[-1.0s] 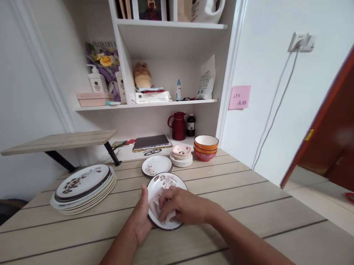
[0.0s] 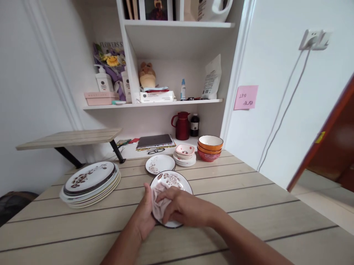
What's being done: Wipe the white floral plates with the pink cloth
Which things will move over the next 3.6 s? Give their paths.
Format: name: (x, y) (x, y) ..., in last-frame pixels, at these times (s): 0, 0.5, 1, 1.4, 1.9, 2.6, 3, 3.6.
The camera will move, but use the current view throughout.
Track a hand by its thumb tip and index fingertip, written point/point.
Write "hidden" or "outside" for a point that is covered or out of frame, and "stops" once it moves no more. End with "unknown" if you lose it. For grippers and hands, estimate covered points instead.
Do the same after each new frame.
pink cloth: (160, 202) (172, 184) (170, 219) (182, 187) (159, 193) (184, 187) (164, 211) (180, 211)
right hand: (170, 218)/(163, 224) (175, 190)/(165, 182) (182, 220)/(177, 223) (191, 187)/(186, 186) (159, 216)/(166, 212) (189, 191)/(187, 188) (171, 218)/(170, 216) (187, 218)/(188, 218)

